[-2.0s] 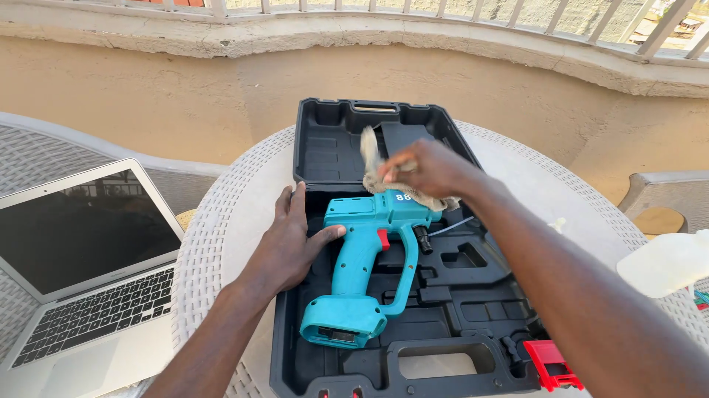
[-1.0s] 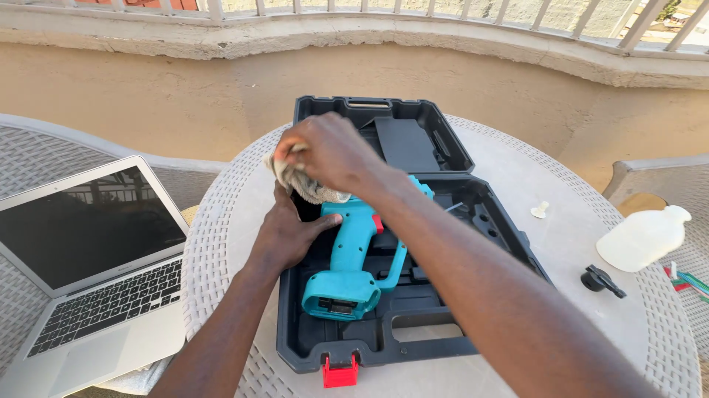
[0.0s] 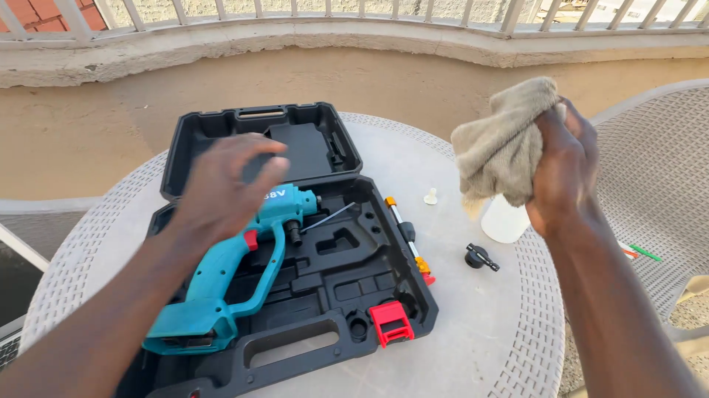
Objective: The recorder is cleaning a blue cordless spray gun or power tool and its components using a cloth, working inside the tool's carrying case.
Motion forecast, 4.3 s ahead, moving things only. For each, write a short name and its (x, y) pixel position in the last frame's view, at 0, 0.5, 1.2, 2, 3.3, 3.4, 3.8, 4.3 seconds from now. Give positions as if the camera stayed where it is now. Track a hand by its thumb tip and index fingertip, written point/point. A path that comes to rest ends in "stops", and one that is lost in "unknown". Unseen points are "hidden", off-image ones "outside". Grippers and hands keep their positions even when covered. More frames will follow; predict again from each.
beige cleaning cloth: (501, 149) (546, 236) (300, 157) (225, 201) (244, 213) stops
small white plastic nozzle: (431, 197) (371, 182) (254, 153) hidden hidden (225, 167) (226, 165) (232, 169)
left hand: (281, 168)/(279, 152) (422, 199)/(424, 193) (241, 151)/(250, 157) (200, 152)/(238, 174) (202, 156)/(212, 186) (191, 150)/(205, 178) (184, 145)/(209, 180) (190, 148)/(211, 173)
right hand: (541, 104)/(516, 106) (603, 200)/(563, 188) (302, 99)/(322, 74) (201, 168)/(208, 144) (187, 170)/(236, 171) (188, 161)/(220, 164) (187, 166)/(218, 175) (202, 166)/(226, 183)

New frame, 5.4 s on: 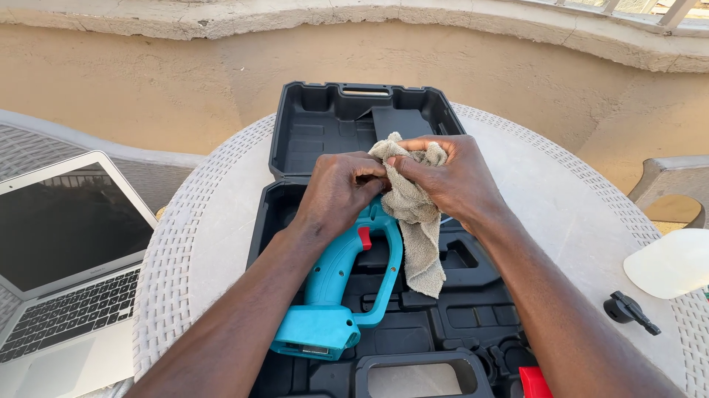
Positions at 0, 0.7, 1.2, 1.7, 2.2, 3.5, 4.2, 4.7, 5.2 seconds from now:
beige cleaning cloth: (413, 212) (415, 210) (412, 208) (412, 212) (408, 198) (415, 207) (417, 208) (426, 188) (412, 207)
small white plastic nozzle: hidden hidden (377, 160) (374, 160) (370, 144) (383, 169) (386, 146) stops
left hand: (384, 183)/(393, 174) (380, 180)/(388, 173) (381, 172)/(381, 145) (383, 172)/(382, 148) (380, 157)/(374, 132) (382, 161)/(386, 150) (382, 160)/(384, 141) (378, 150)/(384, 143) (367, 141)/(383, 147)
right hand: (393, 163)/(393, 152) (388, 172)/(391, 149) (395, 166)/(393, 136) (389, 168)/(396, 150) (417, 133)/(405, 137) (406, 158)/(396, 141) (402, 136)/(390, 129) (450, 121)/(446, 122) (390, 156)/(393, 142)

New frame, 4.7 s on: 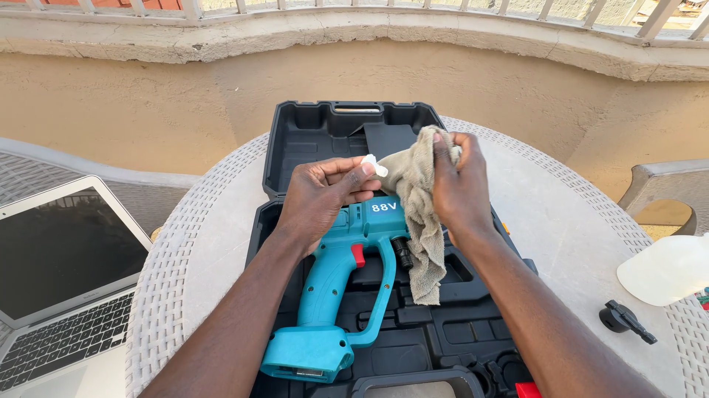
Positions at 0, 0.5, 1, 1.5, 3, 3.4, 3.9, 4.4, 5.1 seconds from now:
beige cleaning cloth: (419, 205) (405, 224) (409, 224) (411, 233) (405, 227) (410, 234) (411, 237) (409, 235) (415, 236)
small white plastic nozzle: (374, 166) (376, 167) (377, 168) hidden (369, 183) (375, 187) (374, 190) (370, 186) (377, 181)
left hand: (369, 170)/(375, 162) (359, 162)/(374, 166) (370, 170)/(380, 165) (374, 180)/(385, 166) (375, 193)/(380, 168) (378, 199)/(383, 174) (376, 201)/(381, 176) (374, 198)/(376, 174) (370, 192)/(373, 167)
right hand: (438, 139)/(435, 140) (381, 175)/(384, 161) (398, 163)/(394, 159) (385, 171)/(389, 158) (373, 174)/(379, 168) (384, 170)/(383, 170) (380, 182)/(386, 175) (383, 186)/(384, 179) (386, 189)/(387, 182)

